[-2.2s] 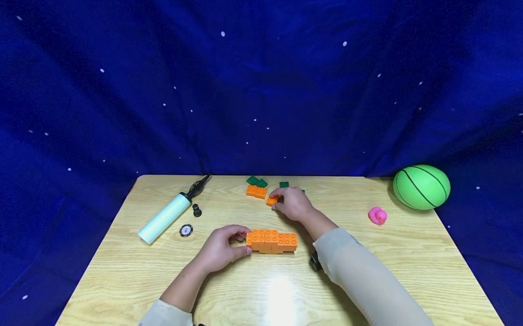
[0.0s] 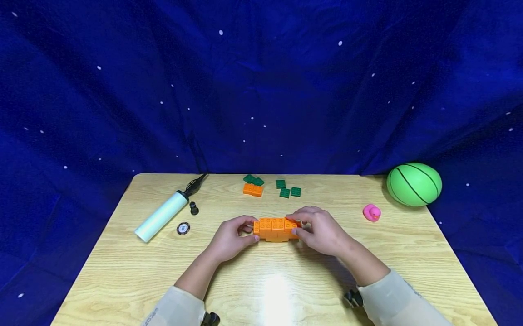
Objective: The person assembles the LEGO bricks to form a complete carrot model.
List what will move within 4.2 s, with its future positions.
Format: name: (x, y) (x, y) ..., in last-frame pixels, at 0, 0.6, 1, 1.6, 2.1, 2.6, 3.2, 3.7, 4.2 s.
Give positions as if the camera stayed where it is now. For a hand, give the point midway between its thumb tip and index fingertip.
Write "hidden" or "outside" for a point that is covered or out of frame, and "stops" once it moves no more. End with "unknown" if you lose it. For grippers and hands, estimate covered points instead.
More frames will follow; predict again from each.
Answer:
right hand: (291, 220) (291, 223) (291, 223) (287, 203) (280, 198) (273, 194) (265, 192) (260, 193) (265, 197)

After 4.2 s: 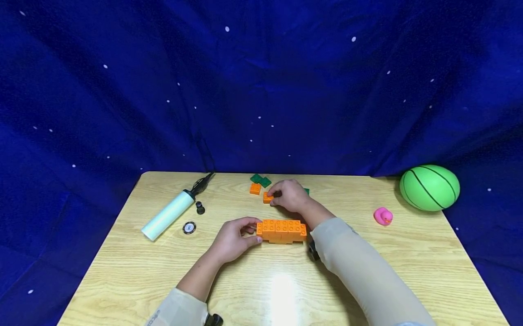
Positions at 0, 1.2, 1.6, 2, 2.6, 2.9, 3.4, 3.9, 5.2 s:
small orange LEGO brick: (268, 198) (284, 206) (287, 208) (285, 212) (276, 224) stops
right hand: (272, 197) (287, 203) (291, 205) (287, 209) (279, 220) stops

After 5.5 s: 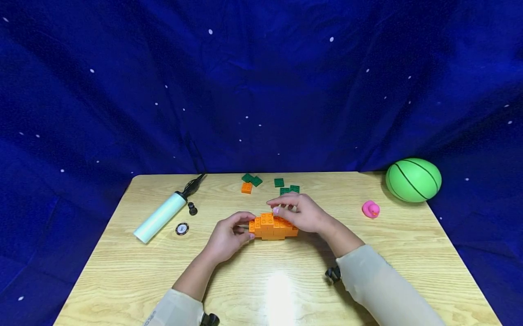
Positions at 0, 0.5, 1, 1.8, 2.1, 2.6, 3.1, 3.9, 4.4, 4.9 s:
small orange LEGO brick: (247, 187) (247, 187) (247, 187) (247, 188) (247, 187) (260, 198) (269, 203) (280, 204) (281, 213) (280, 220)
right hand: (274, 205) (269, 193) (262, 191) (252, 195) (252, 198) (265, 202) (272, 202) (283, 203) (284, 212) (283, 220)

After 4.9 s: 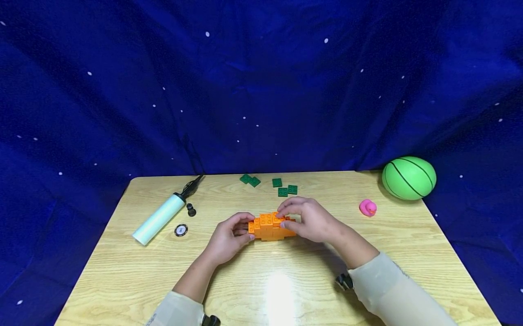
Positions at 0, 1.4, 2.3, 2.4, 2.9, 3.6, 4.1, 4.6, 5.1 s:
right hand: (281, 219) (281, 221) (290, 200) (290, 198) (291, 190) (291, 188) (293, 189) (297, 190) (297, 194)

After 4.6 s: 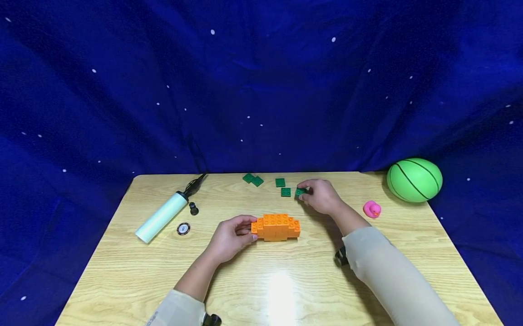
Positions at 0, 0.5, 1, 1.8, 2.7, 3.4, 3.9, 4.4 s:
green square LEGO plate: (301, 192) (300, 196) (294, 201) (288, 219) stops
right hand: (300, 190) (300, 194) (294, 200) (288, 217) (288, 218) (290, 202) (290, 192) (289, 189)

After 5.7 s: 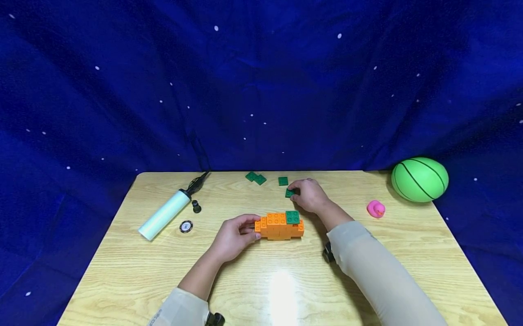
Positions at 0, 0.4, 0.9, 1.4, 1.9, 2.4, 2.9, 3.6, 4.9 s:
green square LEGO plate: (290, 193) (293, 194) (290, 192) (284, 197) (278, 210) (280, 217) stops
right hand: (291, 192) (294, 191) (291, 191) (286, 196) (281, 208) (281, 214) (281, 217) (282, 215) (301, 223)

